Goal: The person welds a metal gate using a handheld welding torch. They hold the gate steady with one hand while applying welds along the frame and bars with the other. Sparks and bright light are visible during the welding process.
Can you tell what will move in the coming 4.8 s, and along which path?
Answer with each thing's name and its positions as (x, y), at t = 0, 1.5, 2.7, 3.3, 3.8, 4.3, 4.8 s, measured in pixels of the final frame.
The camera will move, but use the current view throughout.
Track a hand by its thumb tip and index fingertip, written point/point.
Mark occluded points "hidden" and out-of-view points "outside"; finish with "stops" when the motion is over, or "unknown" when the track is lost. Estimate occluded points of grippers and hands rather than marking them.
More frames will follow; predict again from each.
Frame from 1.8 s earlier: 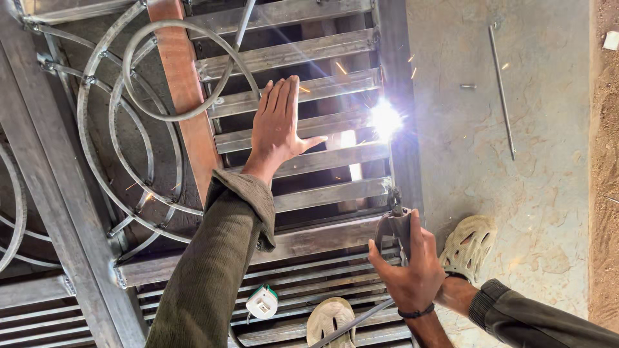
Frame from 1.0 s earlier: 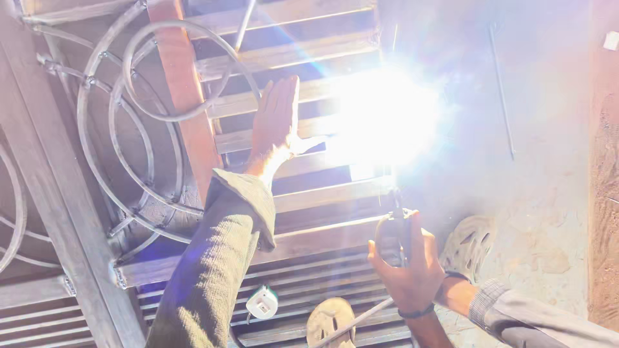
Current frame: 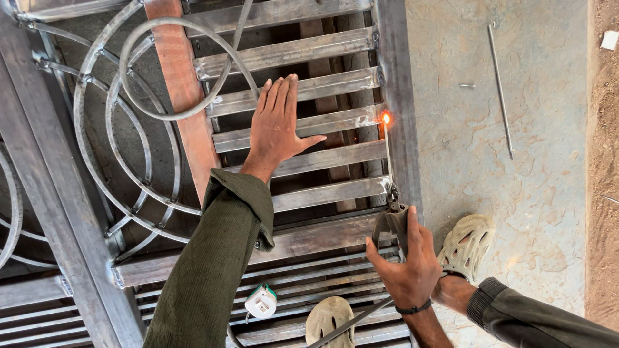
welding torch (electrode holder): (395, 224) (395, 222) (399, 225) (395, 223) (422, 229) (476, 232) (517, 218)
left hand: (326, 140)/(292, 78) (323, 140)/(289, 75) (325, 139)/(291, 76) (321, 141)/(289, 75) (323, 135)/(289, 73) (325, 127)/(289, 67) (325, 130)/(294, 71)
right hand: (369, 240)/(414, 206) (371, 239)/(416, 204) (371, 240)/(419, 207) (370, 239)/(416, 205) (387, 238)/(443, 213) (439, 236)/(493, 220) (495, 236)/(524, 210)

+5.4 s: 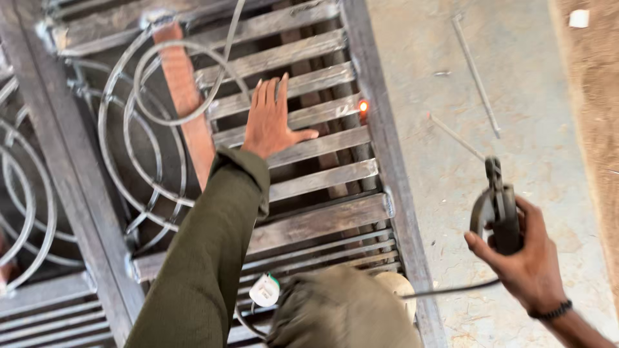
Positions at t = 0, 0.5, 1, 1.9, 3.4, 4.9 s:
welding torch (electrode holder): (501, 215) (520, 62) (477, 108) (400, 233) (449, 219) outside
spare welding rod: (477, 76) (477, 76) (477, 76) (477, 76) (477, 76) (509, 76)
right hand: (467, 239)/(512, 204) (464, 101)/(532, 45) (437, 139)/(497, 75) (387, 247)/(407, 215) (423, 226)/(464, 198) (572, 154)/(584, 143)

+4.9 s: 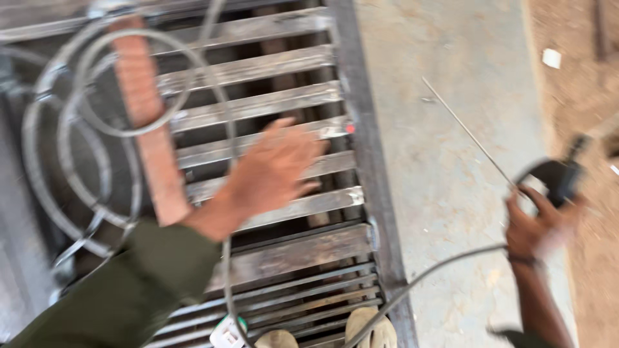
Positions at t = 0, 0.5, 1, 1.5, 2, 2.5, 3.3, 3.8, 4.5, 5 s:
welding torch (electrode holder): (559, 182) (507, 201) (382, 231) (380, 229) (429, 217) (382, 234) (379, 229) stops
spare welding rod: (469, 132) (300, 175) (256, 160) (250, 160) stops
left hand: (314, 188)/(319, 144) (353, 179)/(361, 171) (282, 174)/(278, 154) (274, 180)/(268, 163) (273, 180)/(267, 166) (273, 177)/(268, 165) (271, 180)/(265, 171) stops
right hand: (513, 203)/(521, 193) (474, 226)/(480, 216) (389, 246)/(383, 217) (387, 249)/(380, 216) (424, 236)/(439, 205) (394, 251)/(380, 221) (389, 249)/(375, 219) stops

